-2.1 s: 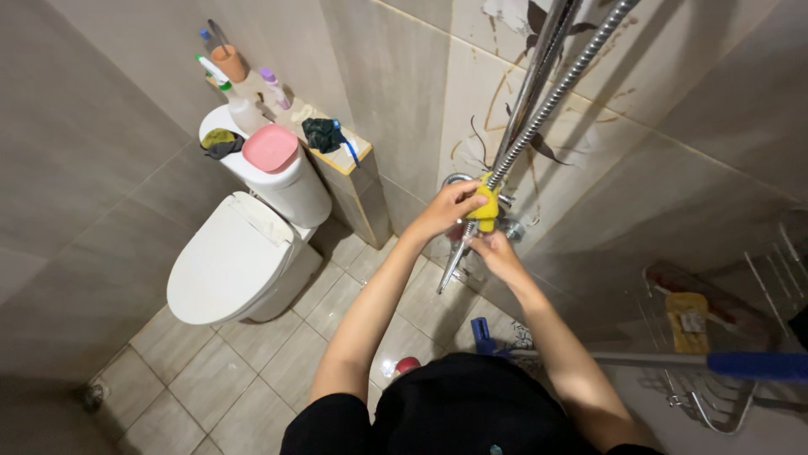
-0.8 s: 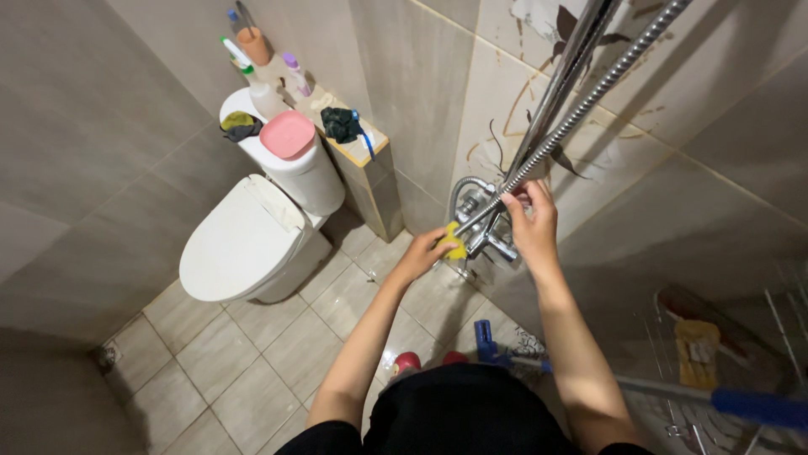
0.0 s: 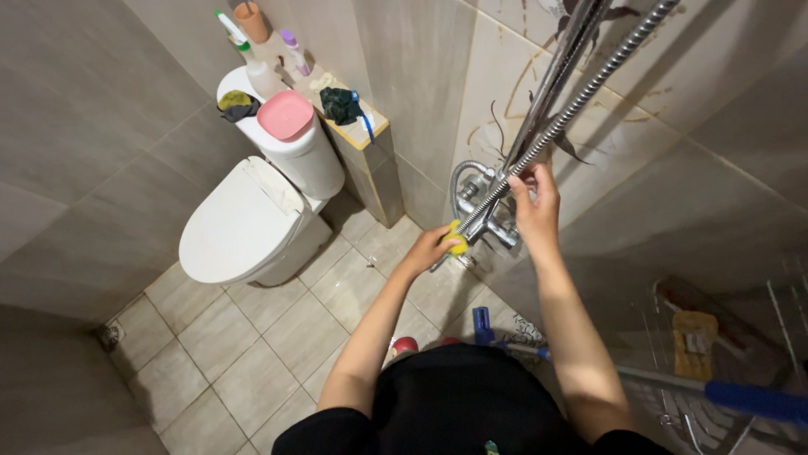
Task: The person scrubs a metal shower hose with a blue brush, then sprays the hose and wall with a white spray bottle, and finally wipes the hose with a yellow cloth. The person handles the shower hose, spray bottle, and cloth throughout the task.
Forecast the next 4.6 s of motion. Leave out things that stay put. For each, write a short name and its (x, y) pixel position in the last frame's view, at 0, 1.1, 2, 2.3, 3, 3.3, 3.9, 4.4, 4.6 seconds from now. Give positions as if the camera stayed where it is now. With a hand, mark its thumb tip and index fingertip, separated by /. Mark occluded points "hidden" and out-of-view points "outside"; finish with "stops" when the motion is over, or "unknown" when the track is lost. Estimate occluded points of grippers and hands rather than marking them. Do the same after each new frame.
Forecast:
metal shower hose: (505, 185) (491, 194) (462, 185) (457, 184) (466, 180) (449, 167) (441, 173) (441, 150) (441, 148)
yellow cloth: (456, 239) (445, 248) (425, 222) (403, 239) (428, 212) (381, 224) (387, 213) (399, 196) (400, 192)
left hand: (458, 241)/(458, 232) (452, 251)/(445, 243) (431, 228)/(421, 217) (411, 240)/(401, 229) (430, 219)/(426, 208) (388, 228)/(381, 222) (394, 216)/(384, 211) (399, 189)/(397, 195) (399, 188)/(403, 189)
right hand: (512, 179)/(516, 170) (500, 194)/(504, 181) (434, 210)/(435, 200) (467, 181)/(469, 170) (444, 193)/(445, 183) (460, 163)/(464, 152) (418, 191)/(420, 188) (387, 252)/(389, 244) (390, 243)/(388, 243)

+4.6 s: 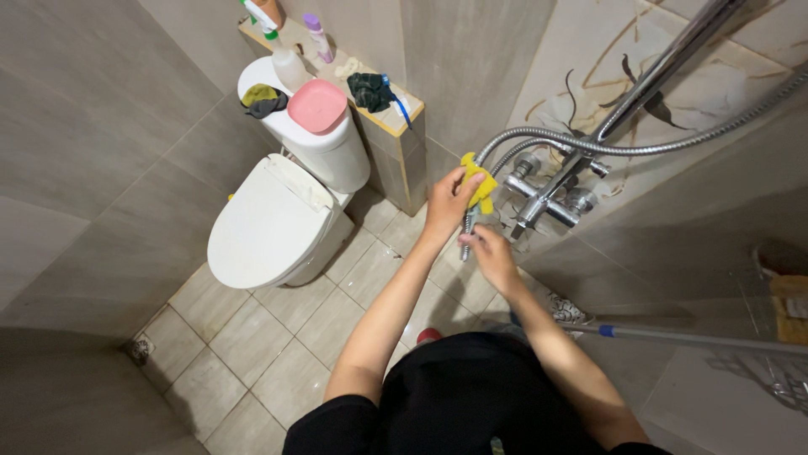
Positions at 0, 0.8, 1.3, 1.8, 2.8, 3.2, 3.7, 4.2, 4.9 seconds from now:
metal shower hose: (520, 131) (530, 148) (532, 152) (515, 176) (533, 175) (537, 174) (535, 212) (497, 271) (516, 265)
yellow cloth: (478, 183) (481, 205) (470, 209) (469, 213) (469, 224) (454, 215) (443, 224) (432, 233) (438, 233)
left hand: (479, 179)/(480, 180) (485, 201)/(485, 195) (476, 210)/(474, 205) (477, 215)/(473, 206) (471, 231)/(469, 213) (457, 224)/(450, 211) (437, 238)/(443, 223) (425, 252)/(439, 244) (427, 226)/(437, 220)
right hand: (463, 238)/(459, 238) (504, 160)/(496, 164) (548, 136)/(547, 138) (521, 168)/(524, 166) (556, 160)/(556, 162) (596, 148)/(592, 154) (590, 192)/(581, 200) (510, 246)/(523, 252) (451, 266)/(451, 259)

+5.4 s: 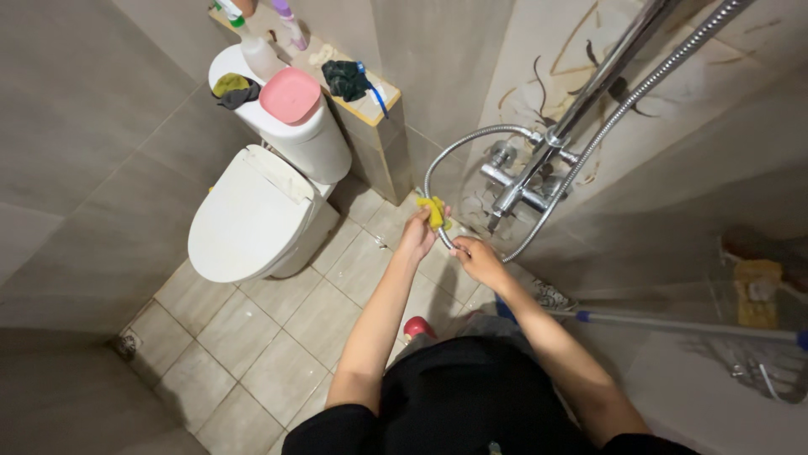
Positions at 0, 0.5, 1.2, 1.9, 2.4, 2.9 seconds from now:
metal shower hose: (523, 245) (560, 239) (565, 238) (540, 235) (497, 225) (516, 247)
yellow cloth: (433, 211) (436, 196) (436, 191) (429, 212) (425, 182) (446, 158)
left hand: (428, 205)/(439, 199) (430, 187)/(440, 181) (430, 184)/(443, 181) (422, 198)/(436, 196) (425, 171)/(437, 174) (445, 145)/(459, 149)
right hand: (455, 250)/(452, 247) (484, 249)/(484, 247) (491, 260)/(490, 256) (468, 264)/(469, 260) (428, 221)/(425, 222) (447, 232)/(447, 234)

